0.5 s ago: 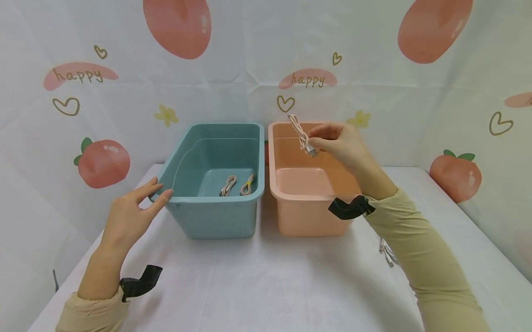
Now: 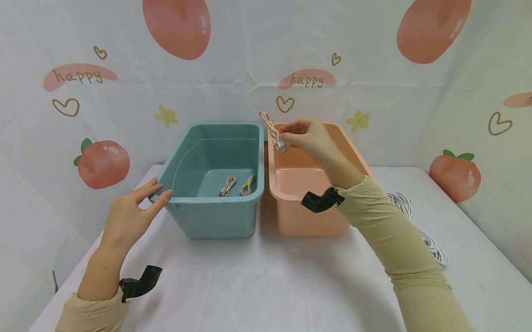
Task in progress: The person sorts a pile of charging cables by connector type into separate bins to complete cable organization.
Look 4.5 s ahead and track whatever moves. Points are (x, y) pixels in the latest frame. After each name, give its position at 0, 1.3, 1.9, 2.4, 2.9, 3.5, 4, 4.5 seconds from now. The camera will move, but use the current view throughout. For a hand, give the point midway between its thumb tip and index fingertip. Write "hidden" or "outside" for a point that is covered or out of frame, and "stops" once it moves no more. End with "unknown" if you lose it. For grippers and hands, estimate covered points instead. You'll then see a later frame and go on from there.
small pinkish coiled cable: (274, 132) (219, 136) (206, 137) (208, 137) (210, 185) stops
right hand: (277, 133) (220, 135) (206, 137) (207, 137) (205, 141) (218, 129) (254, 126) (303, 134)

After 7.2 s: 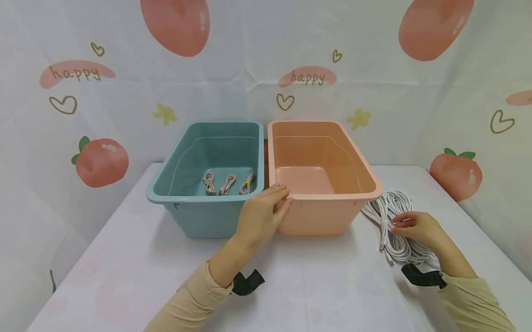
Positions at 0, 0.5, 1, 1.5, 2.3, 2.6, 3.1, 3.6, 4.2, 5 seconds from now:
large white coiled cable: (390, 227) (389, 226) (389, 225) (391, 217) (395, 193) (395, 182) (396, 169) (393, 153) (372, 136) (327, 131)
right hand: (393, 228) (394, 227) (396, 226) (399, 217) (408, 195) (413, 187) (417, 172) (405, 152) (386, 135) (337, 128)

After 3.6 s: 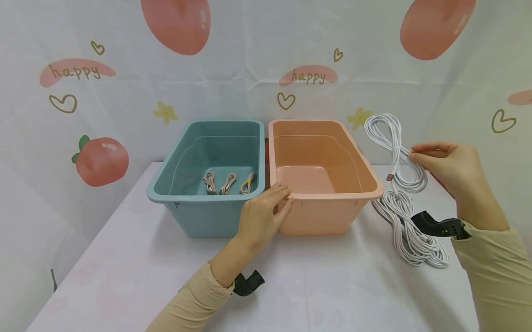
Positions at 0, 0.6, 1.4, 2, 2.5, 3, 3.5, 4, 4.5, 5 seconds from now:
large white coiled cable: (396, 153) (376, 135) (331, 131) (313, 134) (300, 134) (295, 138) (292, 144) (291, 181) stops
right hand: (407, 151) (388, 134) (339, 128) (320, 130) (306, 130) (300, 134) (298, 138) (297, 138) (311, 127) (350, 138)

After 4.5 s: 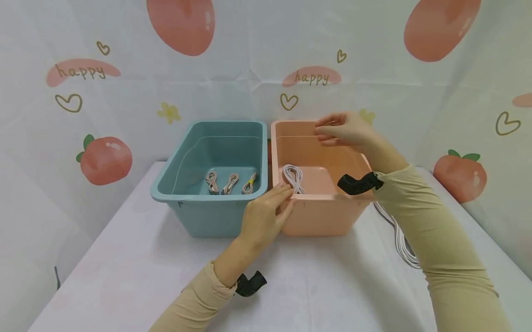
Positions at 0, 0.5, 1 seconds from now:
right hand: (314, 128) (353, 138) (389, 161)

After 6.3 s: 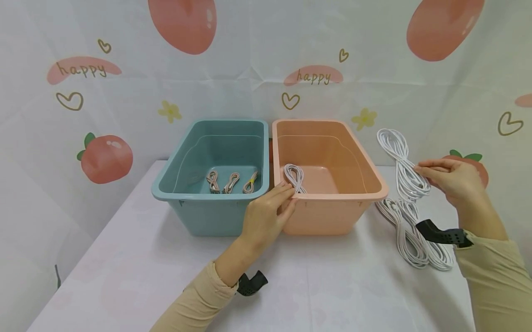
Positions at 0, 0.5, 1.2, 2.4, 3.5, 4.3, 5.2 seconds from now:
large white coiled cable: (404, 165) (400, 154) (384, 141) (345, 136) (326, 135) (320, 141) (314, 180)
right hand: (416, 166) (413, 155) (397, 142) (357, 132) (331, 130) (325, 136) (328, 129)

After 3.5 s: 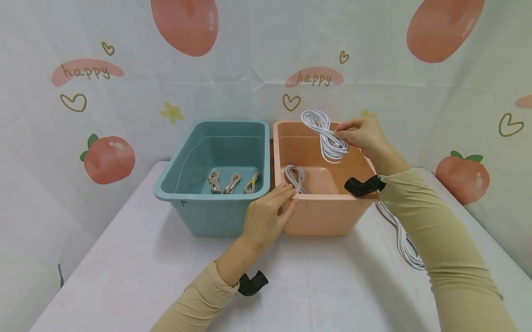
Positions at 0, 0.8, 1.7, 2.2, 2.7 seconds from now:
large white coiled cable: (326, 136) (320, 141) (314, 180) stops
right hand: (331, 131) (326, 137) (328, 130) (348, 135) (378, 150)

